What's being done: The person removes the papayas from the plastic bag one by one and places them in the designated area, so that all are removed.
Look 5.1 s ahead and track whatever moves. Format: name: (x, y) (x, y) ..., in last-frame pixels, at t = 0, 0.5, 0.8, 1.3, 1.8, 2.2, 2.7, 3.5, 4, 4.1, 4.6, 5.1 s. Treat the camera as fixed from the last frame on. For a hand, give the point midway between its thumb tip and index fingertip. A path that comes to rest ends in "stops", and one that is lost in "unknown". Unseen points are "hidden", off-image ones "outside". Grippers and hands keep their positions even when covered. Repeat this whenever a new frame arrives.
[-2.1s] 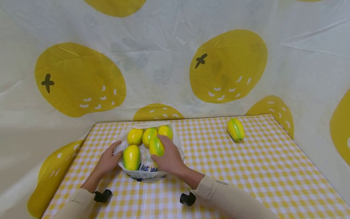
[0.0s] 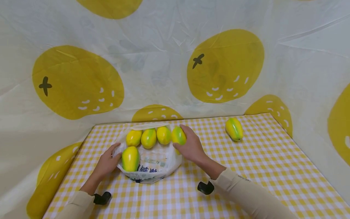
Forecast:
yellow-green papaya: (179, 137) (183, 136) (186, 134) (190, 133) (194, 131) (198, 130) (203, 128) (210, 127) stops
right hand: (181, 134) (185, 132) (188, 131) (193, 130) (197, 128) (201, 127) (206, 125) (212, 124) stops

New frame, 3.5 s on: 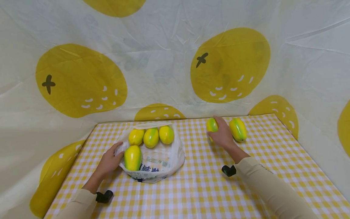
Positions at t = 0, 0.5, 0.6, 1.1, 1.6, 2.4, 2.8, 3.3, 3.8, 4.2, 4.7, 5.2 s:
yellow-green papaya: (213, 127) (214, 127) (214, 127) (215, 127) (215, 127) (216, 128) (216, 128) (217, 128) (219, 130) stops

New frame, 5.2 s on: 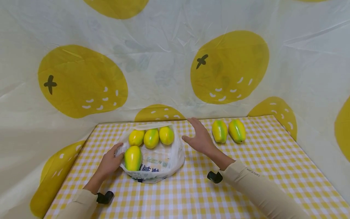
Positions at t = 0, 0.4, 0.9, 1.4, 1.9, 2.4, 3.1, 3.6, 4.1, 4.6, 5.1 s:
yellow-green papaya: (133, 158) (133, 158) (133, 158) (133, 158) (133, 158) (133, 158) (132, 157) (132, 158) (133, 157) (136, 152) (141, 147)
right hand: (189, 128) (183, 131) (171, 138) (158, 145) (147, 151) (137, 154) (132, 155) (132, 156) (133, 155) (136, 151) (141, 145)

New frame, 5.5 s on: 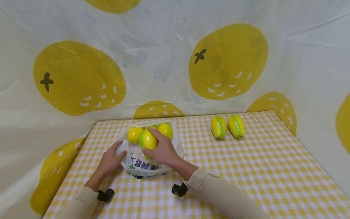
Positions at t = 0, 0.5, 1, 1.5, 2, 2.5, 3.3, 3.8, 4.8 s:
yellow-green papaya: (148, 141) (156, 137) (165, 134) (173, 130) (177, 129) (182, 128) (190, 126) (193, 125) (198, 125)
right hand: (148, 139) (156, 135) (164, 130) (173, 127) (178, 126) (184, 124) (192, 122) (196, 121) (200, 120)

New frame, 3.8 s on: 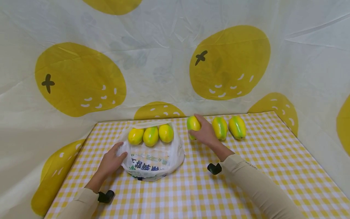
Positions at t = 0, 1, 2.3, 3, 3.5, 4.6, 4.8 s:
yellow-green papaya: (194, 127) (199, 126) (200, 127) (199, 128) stops

